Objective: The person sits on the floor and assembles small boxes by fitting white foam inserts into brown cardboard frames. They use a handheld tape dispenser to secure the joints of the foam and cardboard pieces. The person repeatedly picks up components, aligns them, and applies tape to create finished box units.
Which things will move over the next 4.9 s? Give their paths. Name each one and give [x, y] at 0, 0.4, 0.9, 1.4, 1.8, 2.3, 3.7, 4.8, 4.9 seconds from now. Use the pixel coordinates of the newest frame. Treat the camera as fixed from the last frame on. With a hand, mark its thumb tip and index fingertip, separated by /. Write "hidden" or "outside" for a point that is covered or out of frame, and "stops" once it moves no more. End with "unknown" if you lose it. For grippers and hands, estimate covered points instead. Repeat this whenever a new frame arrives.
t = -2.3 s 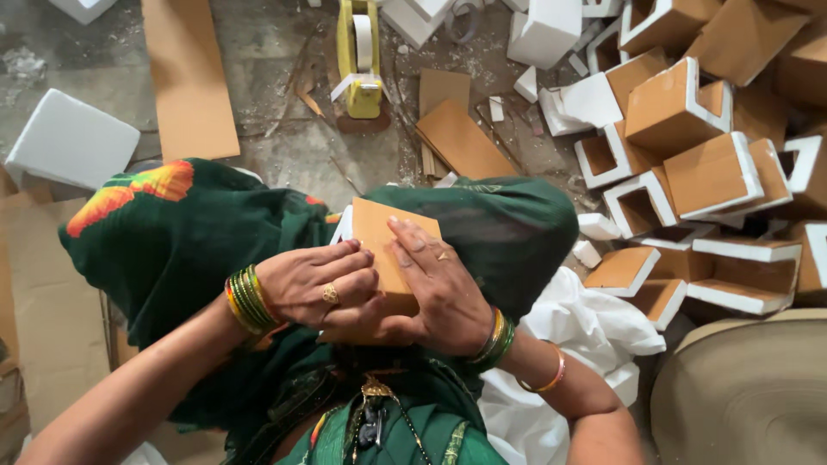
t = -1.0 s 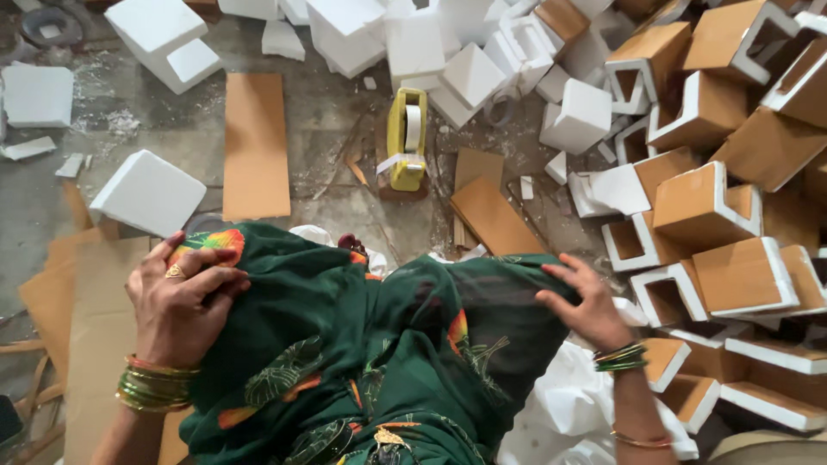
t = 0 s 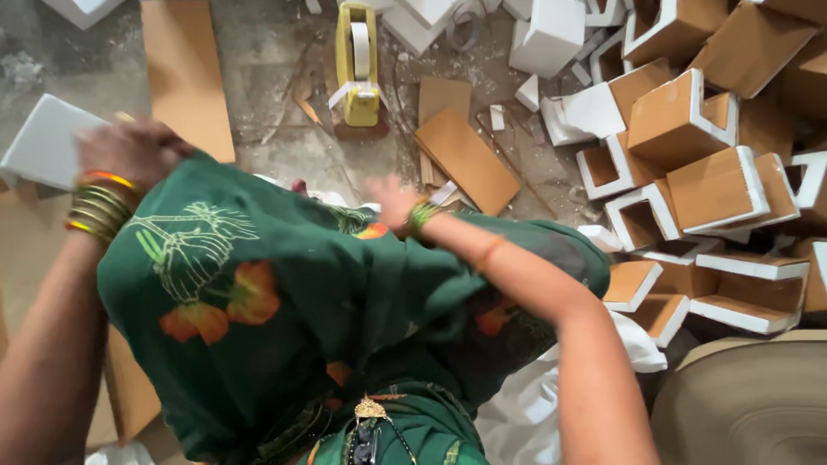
long brown cardboard strip: [187, 78] [187, 78] [187, 78] [187, 78] [187, 78] [214, 32] [373, 143] [376, 136] [376, 136]
left hand: [168, 142]/[164, 145] [214, 165]/[202, 154] unknown
right hand: [385, 208]/[379, 204] [356, 155]/[355, 149] [405, 169]/[401, 165] [367, 249]/[335, 226] [369, 248]/[349, 225] [374, 195]/[351, 178] [370, 236]/[354, 203] [377, 209]/[360, 189] [376, 213]/[360, 198]

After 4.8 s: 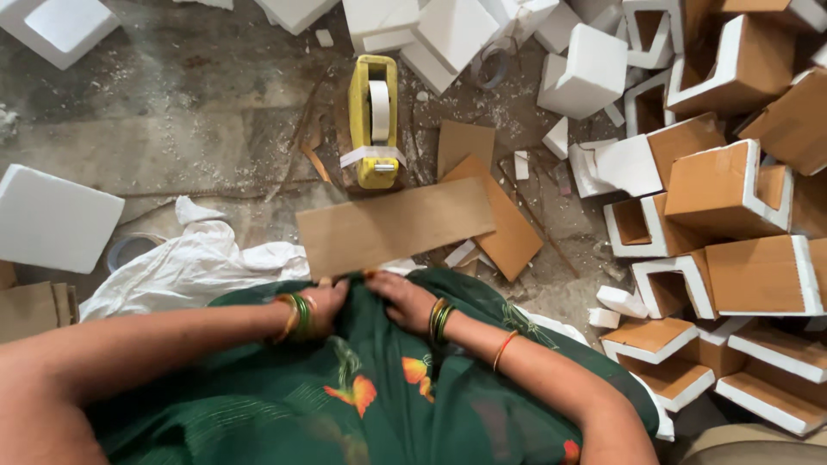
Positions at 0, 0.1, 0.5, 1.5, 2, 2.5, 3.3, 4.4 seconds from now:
long brown cardboard strip: [394, 225] [394, 225] [394, 225] [411, 231] [340, 247] [364, 257] [473, 228] [394, 174]
white U-shaped foam insert: [381, 18] [381, 18] [381, 18] outside [416, 191] [431, 235] [422, 237] [377, 264]
left hand: [335, 318]/[342, 283] [333, 301]/[339, 285] [324, 309]/[325, 304] outside [356, 182]/[346, 178] [338, 233]/[327, 232] [383, 218]/[376, 228] [366, 190]/[367, 196]
right hand: [392, 301]/[374, 279] [390, 306]/[373, 290] [395, 326]/[388, 317] [455, 276]/[451, 253] [448, 241]/[479, 200] [412, 256]/[441, 226] [392, 265]/[408, 237] [397, 320]/[375, 290]

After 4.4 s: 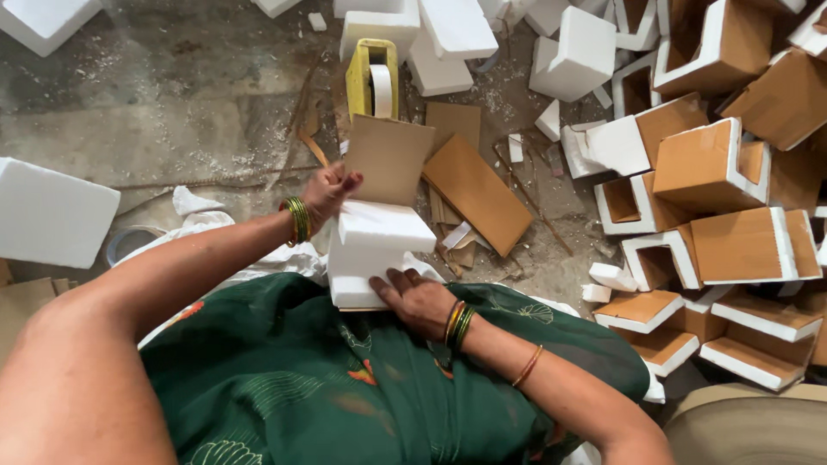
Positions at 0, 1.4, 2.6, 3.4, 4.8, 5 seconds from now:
white U-shaped foam insert: [377, 248] [359, 209] [370, 207] [338, 218] [373, 218] [373, 214]
folded brown cardboard liner: [477, 194] [477, 194] [485, 209] [373, 206] [371, 220] [369, 215]
left hand: [360, 175]/[359, 181] [344, 175]/[337, 157] [349, 205]/[343, 197] [342, 204]/[343, 201] [342, 197]/[319, 184] [346, 202]/[318, 178]
right hand: [399, 303]/[376, 275] [374, 249]/[364, 215] [479, 237]/[507, 182] [366, 234]/[375, 209] [389, 207]/[406, 195] [401, 209]/[405, 208]

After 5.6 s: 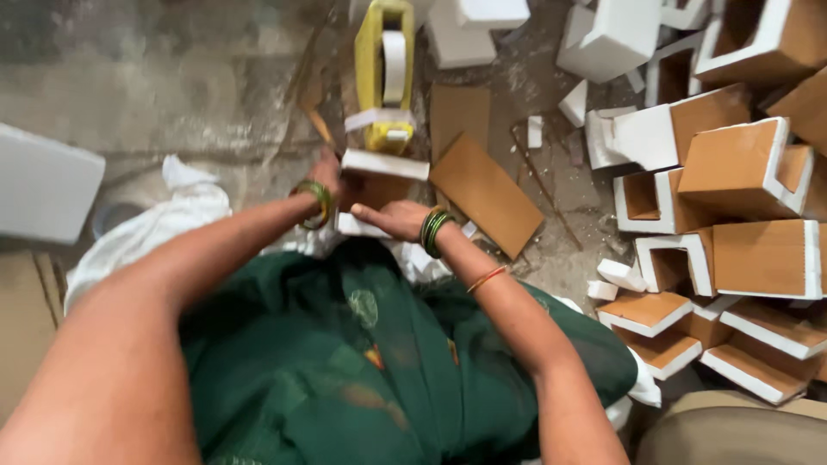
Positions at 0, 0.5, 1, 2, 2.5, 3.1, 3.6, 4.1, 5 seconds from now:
white U-shaped foam insert: [381, 191] [379, 194] [379, 194] [374, 188] [371, 189] [364, 189] [367, 193] [364, 194] [375, 199]
left hand: [359, 184]/[331, 160] [360, 181]/[336, 149] [368, 177]/[364, 137] [367, 171]/[362, 139] [362, 167]/[370, 142] [364, 166]/[375, 144] [365, 171]/[376, 147] [364, 172]/[373, 149] [381, 185]/[365, 150]
right hand: [358, 211]/[394, 239] [398, 193]/[425, 151] [401, 181]/[412, 150] [381, 205]/[383, 181] [406, 171]/[402, 147] [394, 150]/[406, 131] [400, 149]/[400, 140] [391, 205]/[388, 200] [405, 164]/[407, 158]

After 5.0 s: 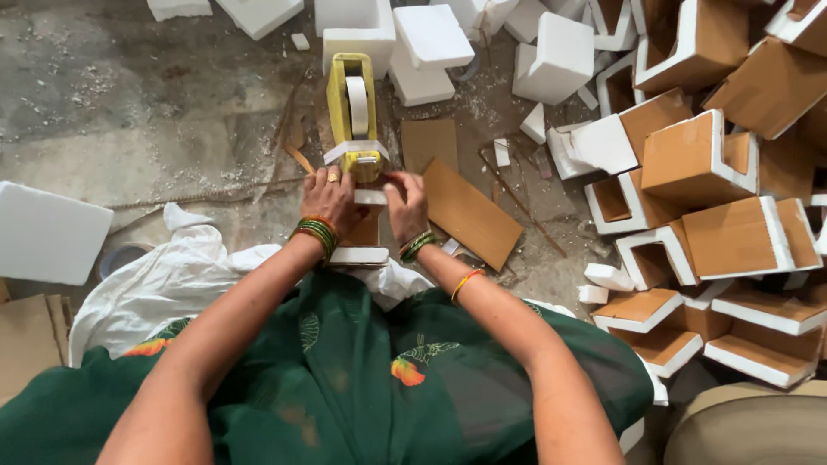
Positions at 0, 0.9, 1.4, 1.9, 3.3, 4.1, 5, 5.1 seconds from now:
long brown cardboard strip: hidden hidden [361, 272] [365, 275] [368, 279] [367, 282] [388, 241] [386, 252]
white U-shaped foam insert: [362, 225] [360, 225] [369, 222] [376, 227] [377, 229] [374, 232] [426, 219] [425, 219]
folded brown cardboard liner: [364, 229] [360, 229] [367, 226] [372, 227] [364, 232] [374, 234] [433, 220] [430, 223]
left hand: [366, 211]/[348, 179] [343, 208]/[342, 173] [339, 201]/[344, 175] [351, 204]/[354, 180] [354, 210]/[355, 184] [366, 211]/[353, 185] [399, 198]/[363, 192] [415, 220]/[367, 176]
right hand: [388, 190]/[391, 183] [365, 211]/[368, 183] [383, 217]/[386, 204] [382, 137]/[383, 138] [371, 232]/[376, 225] [369, 190]/[380, 185] [441, 198]/[469, 190] [440, 203]/[471, 191]

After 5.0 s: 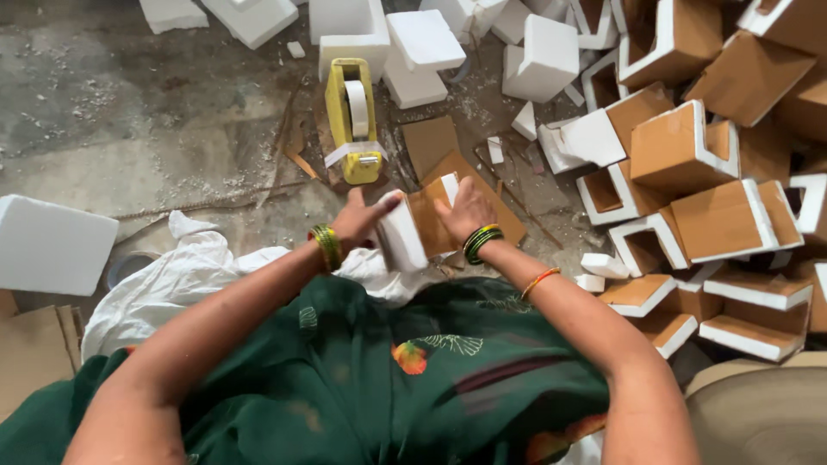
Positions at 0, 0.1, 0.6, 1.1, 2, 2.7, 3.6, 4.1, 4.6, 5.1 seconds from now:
white U-shaped foam insert: [421, 222] [420, 222] [381, 231] [363, 236] [365, 230] [364, 226] [367, 239] [382, 228] stops
folded brown cardboard liner: [428, 222] [425, 226] [384, 234] [362, 238] [366, 231] [365, 227] [370, 240] [378, 229] [379, 235] [365, 234]
left hand: [394, 203]/[358, 199] [410, 223]/[362, 183] [383, 205]/[372, 189] [355, 217]/[356, 188] [358, 213]/[365, 190] [378, 218]/[348, 187] [363, 223]/[353, 197] [351, 214]/[348, 188] [353, 218]/[354, 196] [353, 217]/[354, 195]
right hand: [434, 201]/[461, 192] [433, 205]/[462, 193] [391, 207]/[387, 177] [376, 214]/[380, 176] [361, 147]/[362, 150] [380, 220]/[386, 217] [395, 214]/[383, 201] [414, 210]/[396, 186] [369, 150]/[368, 153] [378, 249]/[377, 241]

